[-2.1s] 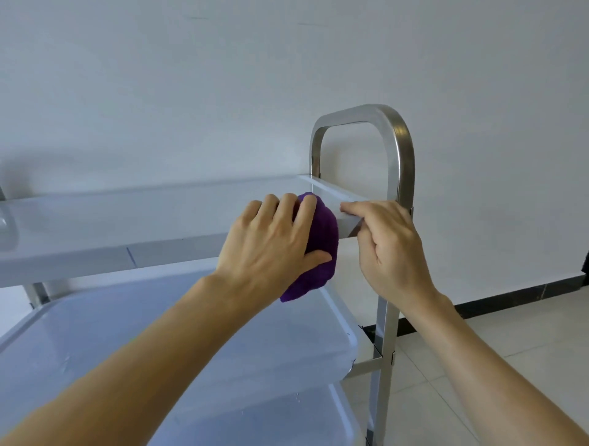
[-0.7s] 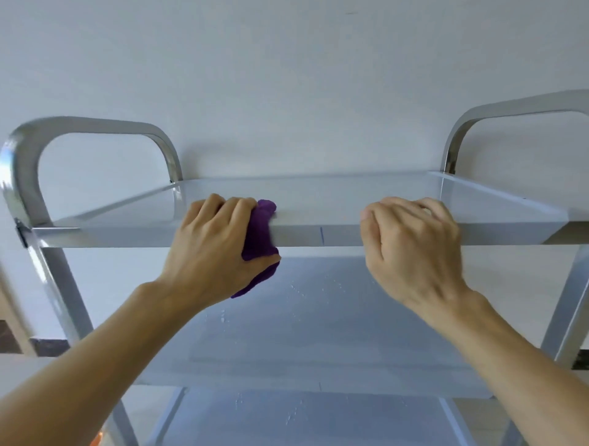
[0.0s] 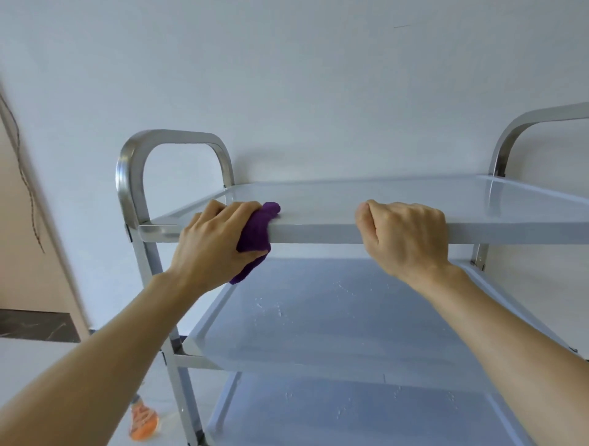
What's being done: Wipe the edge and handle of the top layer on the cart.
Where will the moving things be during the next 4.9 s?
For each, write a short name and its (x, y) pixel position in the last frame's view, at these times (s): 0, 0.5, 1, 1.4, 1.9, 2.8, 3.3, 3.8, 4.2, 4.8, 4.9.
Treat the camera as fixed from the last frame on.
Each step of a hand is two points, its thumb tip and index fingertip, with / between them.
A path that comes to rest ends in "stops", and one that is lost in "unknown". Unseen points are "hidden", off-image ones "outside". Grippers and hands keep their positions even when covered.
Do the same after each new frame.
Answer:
purple cleaning cloth: (254, 239) (277, 239) (199, 242) (193, 246) (95, 169) (166, 180) (158, 245) (179, 325) (172, 289) (187, 342) (186, 349)
left hand: (267, 248)/(259, 211) (286, 256)/(273, 216) (209, 254)/(202, 213) (208, 254)/(200, 211) (102, 156)/(49, 125) (163, 152)/(138, 133) (144, 229)/(126, 213) (187, 307)/(161, 294) (180, 278)/(145, 260) (189, 330)/(154, 320) (190, 335)/(152, 326)
right hand: (377, 204)/(388, 231) (335, 198)/(354, 230) (316, 211)/(328, 234) (246, 212)/(258, 239) (241, 209)/(254, 239) (245, 208)/(258, 237) (240, 207)/(257, 237) (238, 208)/(256, 236) (236, 207)/(255, 232) (271, 335)/(263, 321) (289, 347)/(289, 333)

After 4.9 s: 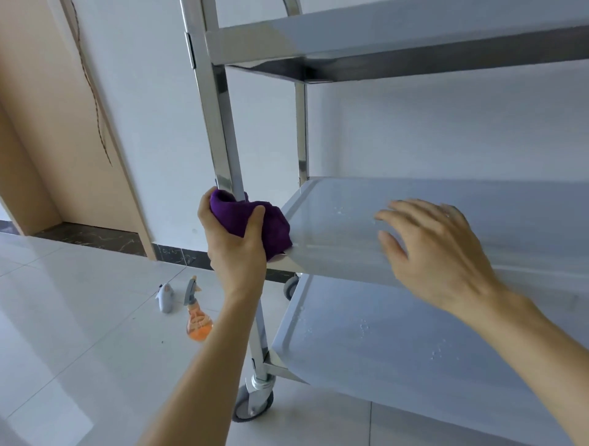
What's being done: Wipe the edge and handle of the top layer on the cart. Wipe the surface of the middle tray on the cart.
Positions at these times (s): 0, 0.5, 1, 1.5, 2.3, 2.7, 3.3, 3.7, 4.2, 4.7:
purple cleaning cloth: (254, 223) (225, 242) (237, 273) (267, 305) (351, 308) (329, 306) (433, 348) (405, 336) outside (436, 330)
left hand: (259, 207)/(216, 188) (236, 218)/(175, 173) (255, 289)/(255, 208) (286, 334)/(288, 256) (365, 337)/(369, 257) (349, 336)/(337, 261) (403, 289)/(432, 276) (351, 275)/(361, 258) (366, 291)/(365, 291) (365, 295)/(362, 289)
right hand: (386, 235)/(382, 222) (412, 258)/(410, 279) (396, 273)/(386, 277) (395, 281)/(382, 287) (525, 285)/(484, 260) (517, 285)/(480, 260) (495, 320)/(470, 286) (371, 358)/(397, 273) (566, 374)/(571, 295) (421, 341)/(412, 274)

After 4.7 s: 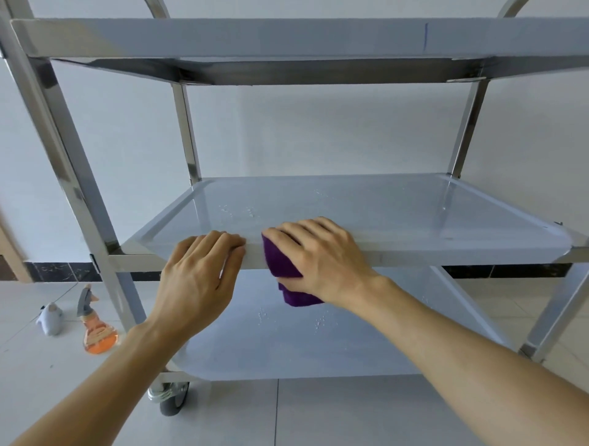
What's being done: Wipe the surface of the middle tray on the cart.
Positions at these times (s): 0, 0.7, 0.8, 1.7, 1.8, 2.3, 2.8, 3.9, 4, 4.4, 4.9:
purple cleaning cloth: (290, 268) (383, 259) (368, 258) (386, 273) (407, 272) (514, 287) (395, 218) (434, 230) (417, 219) (396, 236) (376, 204)
left hand: (236, 248)/(238, 248) (313, 268)/(333, 237) (308, 262)/(332, 235) (239, 281)/(266, 244) (227, 285)/(256, 247) (264, 297)/(263, 257) (333, 238)/(322, 230) (335, 243)/(332, 235) (334, 239)/(332, 233) (323, 233)/(319, 221) (326, 238)/(324, 237)
right hand: (281, 277)/(273, 232) (365, 275)/(370, 230) (351, 271)/(352, 229) (376, 289)/(358, 238) (400, 294)/(375, 239) (488, 270)/(441, 249) (402, 230)/(391, 187) (415, 220)/(406, 209) (401, 207)/(397, 208) (390, 245)/(363, 224) (367, 201)/(360, 193)

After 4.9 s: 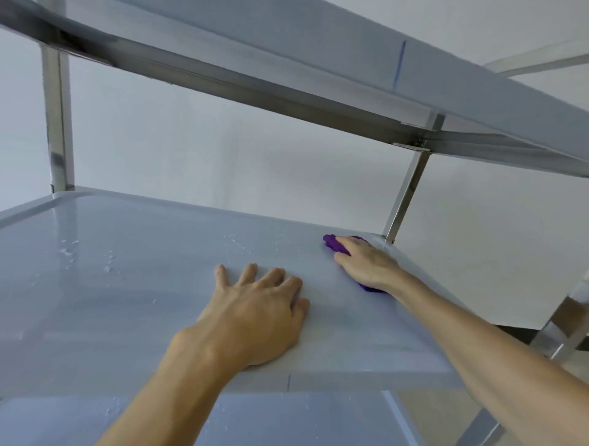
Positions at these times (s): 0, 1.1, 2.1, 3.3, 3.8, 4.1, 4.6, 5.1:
purple cleaning cloth: (349, 257) (339, 260) (397, 296) (319, 280) (377, 272) (285, 252) (327, 241) (264, 287)
left hand: (304, 295)/(297, 290) (322, 303)/(317, 286) (249, 270)/(245, 250) (228, 278)/(235, 278) (225, 281)/(236, 274) (222, 278)/(233, 276) (221, 284)/(228, 281) (209, 276)/(211, 276)
right hand: (342, 253)/(334, 242) (340, 262)/(325, 241) (402, 303)/(380, 274) (323, 284)/(294, 259) (379, 273)/(352, 256) (283, 253)/(261, 237) (332, 238)/(310, 232) (268, 293)/(238, 263)

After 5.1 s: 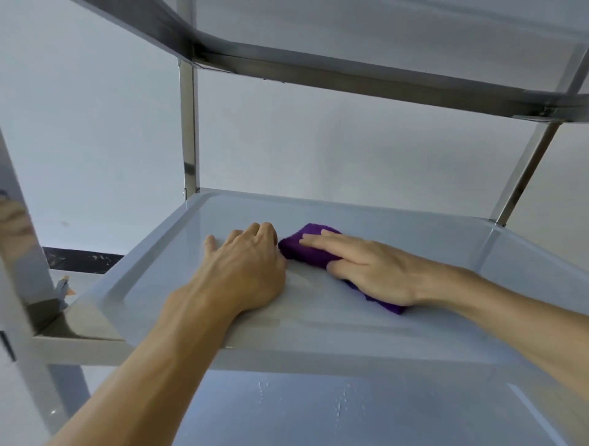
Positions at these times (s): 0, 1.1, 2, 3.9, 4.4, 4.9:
purple cleaning cloth: (324, 255) (193, 263) (201, 222) (273, 242) (236, 262) (194, 275)
left hand: (274, 246)/(273, 247) (219, 248)/(182, 246) (223, 232)/(221, 207) (278, 253)/(296, 231) (232, 295)/(243, 243) (204, 311)/(208, 250)
right hand: (328, 260)/(298, 234) (425, 273)/(396, 267) (342, 279)/(338, 253) (337, 268)/(331, 254) (323, 243)/(326, 246) (283, 286)/(278, 276)

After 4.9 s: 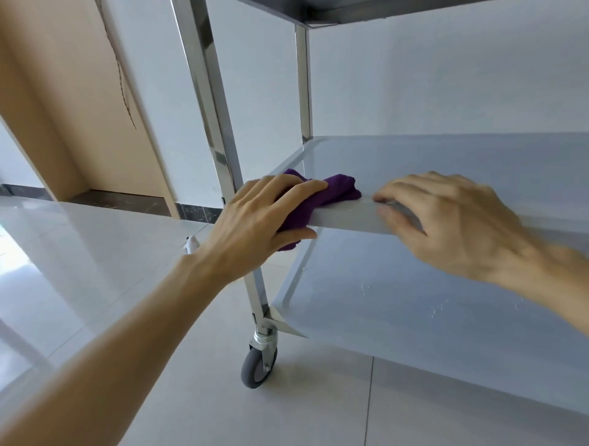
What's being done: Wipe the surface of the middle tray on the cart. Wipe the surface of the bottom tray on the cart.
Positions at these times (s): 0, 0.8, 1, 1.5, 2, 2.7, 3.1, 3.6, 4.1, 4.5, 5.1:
purple cleaning cloth: (308, 200) (247, 231) (258, 253) (258, 243) (253, 329) (300, 320) (315, 321) (345, 329) (310, 298) (342, 297) (407, 287)
left hand: (317, 228)/(318, 179) (257, 210)/(218, 193) (266, 240)/(233, 221) (274, 229)/(235, 211) (258, 312)/(253, 288) (303, 371)/(310, 303) (314, 358)/(323, 309) (348, 372)/(350, 308) (333, 295)/(321, 271) (355, 293)/(352, 269) (417, 284)/(424, 266)
right hand: (386, 207)/(381, 202) (353, 312)/(343, 292) (353, 310)/(345, 287) (355, 308)/(346, 288) (354, 314)/(346, 293) (443, 310)/(437, 301) (448, 325)/(439, 303) (446, 326)/(436, 304) (432, 338)/(425, 309) stops

